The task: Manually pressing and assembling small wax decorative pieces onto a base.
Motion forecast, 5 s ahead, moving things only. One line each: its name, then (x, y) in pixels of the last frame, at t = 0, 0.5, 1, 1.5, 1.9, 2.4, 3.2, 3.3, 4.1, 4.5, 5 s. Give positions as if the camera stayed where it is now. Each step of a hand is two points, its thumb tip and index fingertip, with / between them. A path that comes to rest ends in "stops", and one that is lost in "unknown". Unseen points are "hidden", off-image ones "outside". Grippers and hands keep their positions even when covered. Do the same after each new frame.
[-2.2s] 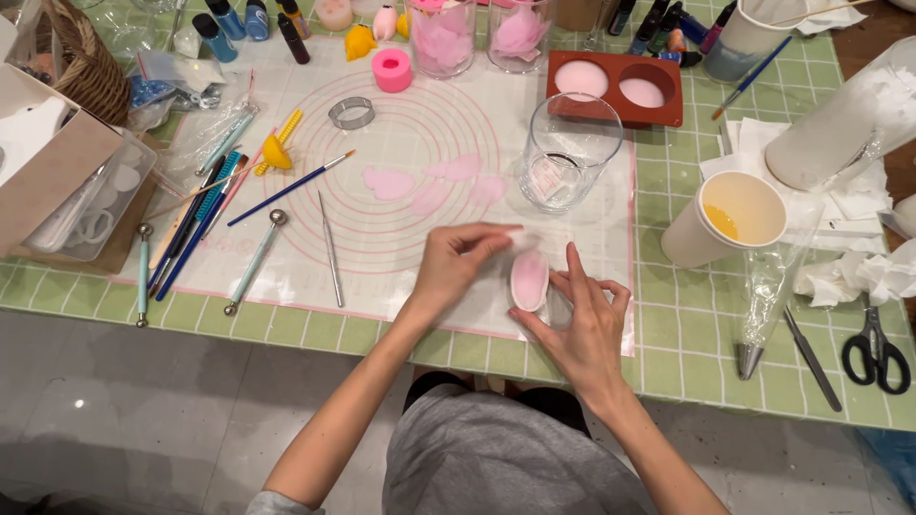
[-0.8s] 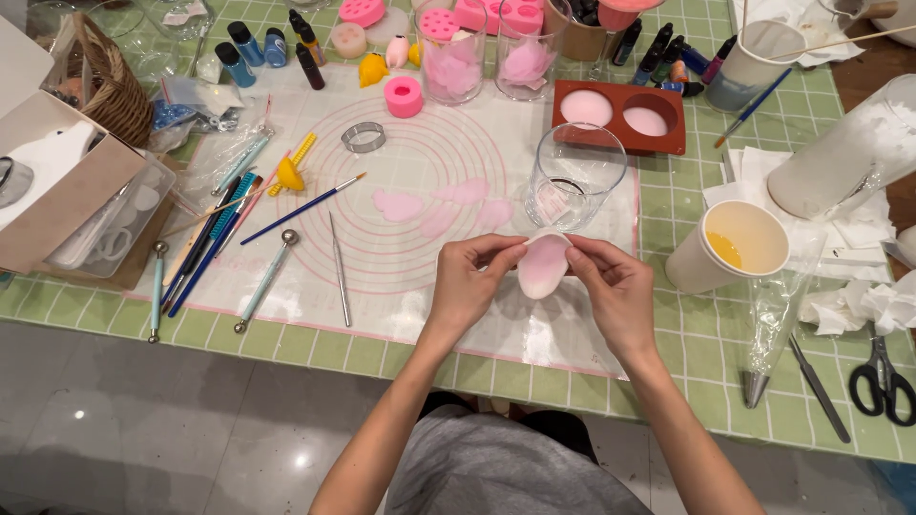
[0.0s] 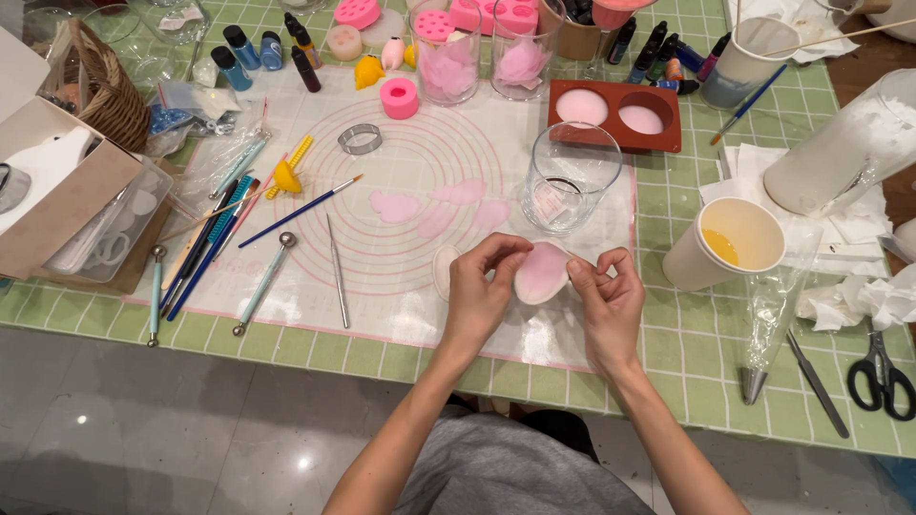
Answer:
thin pink wax petal: (541, 266) (543, 267) (548, 266) (553, 263) (555, 263) (558, 260) (566, 280) (576, 288) (562, 304) (561, 302) (555, 280)
left hand: (521, 255)/(530, 248) (538, 269)/(532, 250) (538, 265)/(534, 257) (544, 266)/(539, 259) (548, 268)/(540, 260) (552, 273)/(545, 262) (561, 273)/(559, 258) (575, 287)/(570, 270) (553, 301)/(553, 287) (557, 298)/(553, 288) (547, 272)/(544, 266)
right hand: (575, 266)/(597, 273) (571, 271)/(596, 280) (573, 271)/(600, 280) (572, 272)/(604, 275) (568, 274)/(596, 275) (571, 272)/(592, 269) (597, 254)/(545, 241) (591, 254)/(536, 241) (574, 267)/(516, 288) (573, 265)/(519, 283) (581, 263)/(530, 267)

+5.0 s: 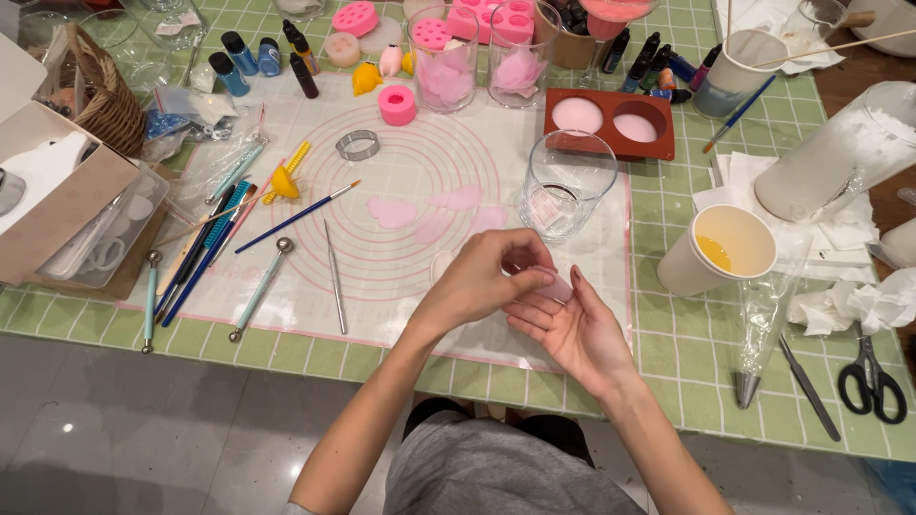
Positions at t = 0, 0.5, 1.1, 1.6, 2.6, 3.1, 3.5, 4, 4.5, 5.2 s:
thin pink wax petal: (552, 286) (537, 265) (529, 264) (526, 264) (556, 247) (546, 247) (441, 151) (463, 152) (453, 162) (453, 162)
left hand: (545, 278)/(542, 272) (533, 255)/(534, 250) (526, 251)/(527, 245) (521, 253)/(522, 248) (543, 247)/(538, 235) (537, 248)/(534, 235) (439, 144)/(438, 139) (457, 150)/(454, 148) (383, 174)/(390, 167) (393, 203)/(405, 206)
right hand: (578, 269)/(527, 273) (585, 271)/(529, 280) (554, 286)/(539, 281) (540, 284)/(530, 275) (563, 258)/(556, 245) (560, 253)/(550, 244) (581, 263)/(572, 250) (579, 268)/(565, 261) (575, 276)/(563, 272) (578, 276)/(562, 275)

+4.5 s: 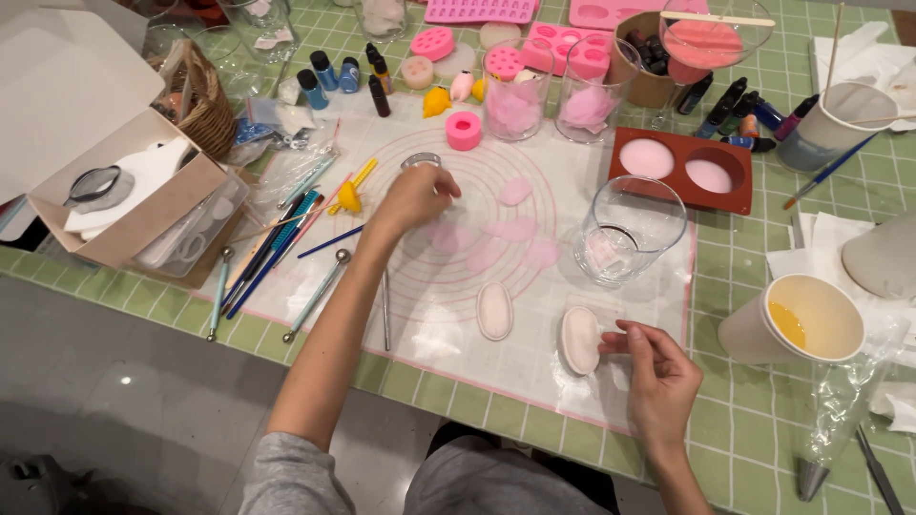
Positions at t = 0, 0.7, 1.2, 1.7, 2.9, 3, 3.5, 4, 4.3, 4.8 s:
thin pink wax petal: (517, 227) (517, 227) (517, 227) (517, 227) hidden hidden hidden (584, 326) (582, 338) (579, 338)
left hand: (444, 198)/(453, 192) (451, 229)/(462, 233) (452, 231)/(463, 231) (450, 231)/(463, 233) (521, 216)/(532, 205) (519, 216)/(532, 204) (524, 218)/(527, 217) (582, 310)/(583, 306) (584, 324)/(579, 323) (579, 328)/(573, 324)
right hand: (634, 331)/(620, 324) (636, 332)/(618, 328) (636, 334)/(618, 329) (640, 333)/(619, 329) (642, 335)/(620, 330) (642, 336)/(620, 331) (645, 334)/(622, 329) (655, 327)/(634, 321) (652, 340)/(634, 331) (639, 348)/(625, 336)

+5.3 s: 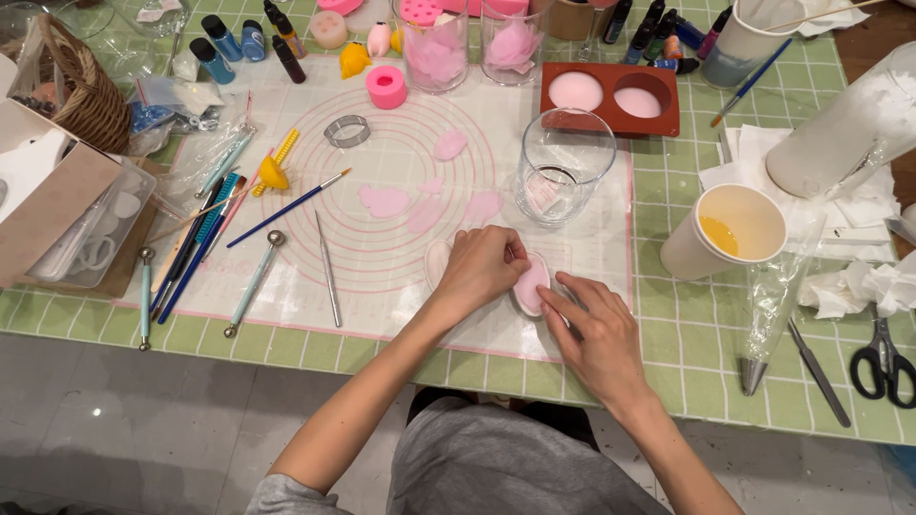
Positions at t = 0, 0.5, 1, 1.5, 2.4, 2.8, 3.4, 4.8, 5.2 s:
left hand: (526, 266)/(517, 262) (523, 265)/(517, 264) (521, 263)/(516, 256) (529, 259)/(516, 252) (494, 251)/(485, 245) (438, 265)/(426, 236) (512, 295)/(517, 287) (512, 302)/(517, 287) (506, 310)/(512, 288)
right hand: (551, 313)/(542, 290) (546, 312)/(541, 292) (544, 310)/(544, 295) (542, 309)/(542, 293) (547, 319)/(531, 296) (531, 331)/(532, 274) (534, 333)/(547, 264) (534, 303)/(535, 288) (528, 305)/(530, 291)

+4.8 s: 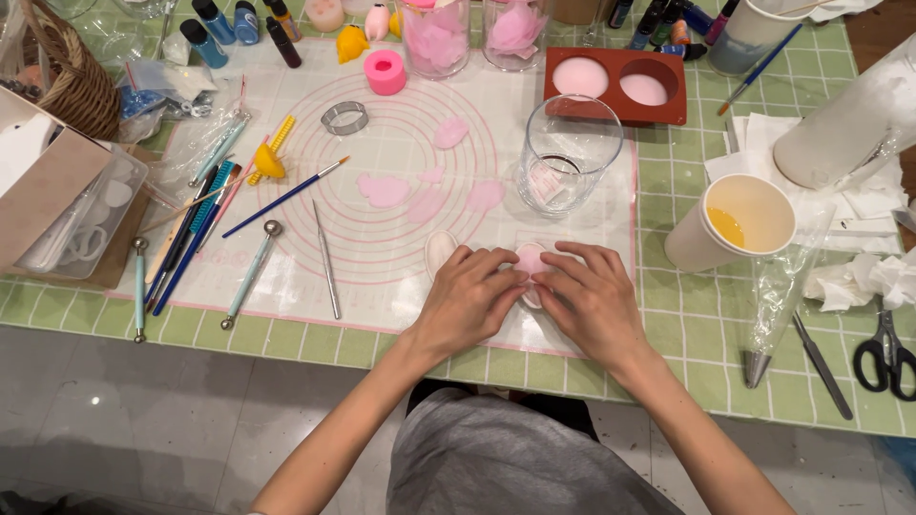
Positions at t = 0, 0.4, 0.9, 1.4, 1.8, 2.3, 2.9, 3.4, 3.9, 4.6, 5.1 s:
thin pink wax petal: (530, 263) (527, 263) (528, 267) (529, 267) (529, 268) (533, 274) (534, 270) (534, 270) (534, 270) (538, 277) (536, 282)
left hand: (517, 293)/(523, 278) (512, 301)/(517, 279) (513, 304)/(517, 281) (518, 304)/(520, 287) (518, 302)/(516, 285) (519, 301)/(520, 282) (526, 308)/(527, 290) (525, 318)/(534, 291) (519, 317)/(532, 300) (516, 303)/(537, 285) (510, 288)/(533, 266)
right hand: (540, 294)/(541, 279) (533, 297)/(536, 281) (549, 297)/(541, 278) (542, 296)/(540, 275) (544, 303)/(543, 285) (545, 310)/(551, 274) (532, 321)/(545, 271) (538, 317)/(544, 266) (533, 315)/(541, 260) (533, 314)/(539, 260) (526, 317)/(542, 257)

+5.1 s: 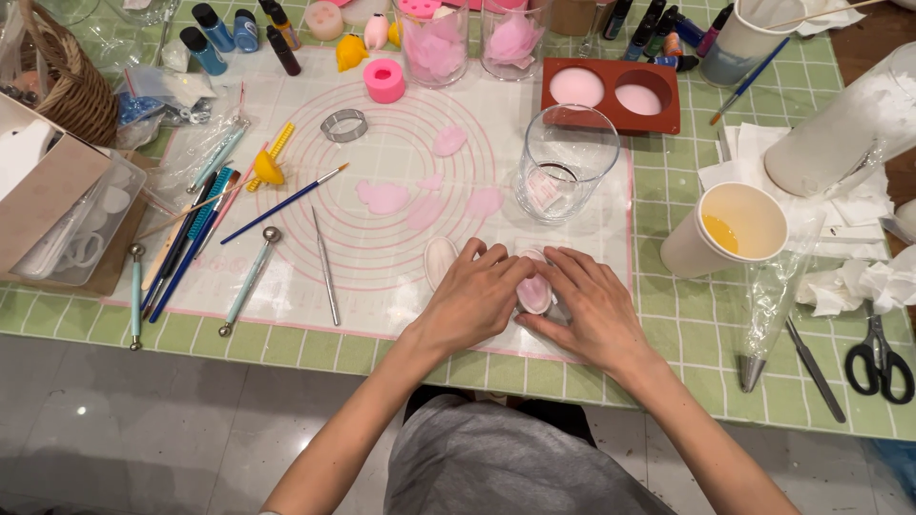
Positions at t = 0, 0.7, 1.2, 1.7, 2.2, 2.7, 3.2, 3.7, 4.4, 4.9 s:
white oval silicone mold, ridged half: (439, 262) (451, 261) (544, 270) (537, 273) stops
left hand: (507, 293)/(529, 272) (461, 293)/(453, 219) (545, 314)/(533, 228) (535, 311)/(522, 231) (530, 310)/(524, 242) (527, 268)/(527, 239) (528, 283)/(529, 250) (517, 284)/(533, 272) (507, 299)/(523, 289) (496, 260)/(516, 250)
right hand: (522, 322)/(538, 263) (546, 297)/(552, 248) (558, 265)/(548, 251) (546, 268)/(547, 253) (541, 270)/(544, 257) (539, 271)/(543, 255) (539, 273)/(540, 243) (540, 278)/(546, 262) (535, 303)/(538, 266) (537, 302)/(538, 259)

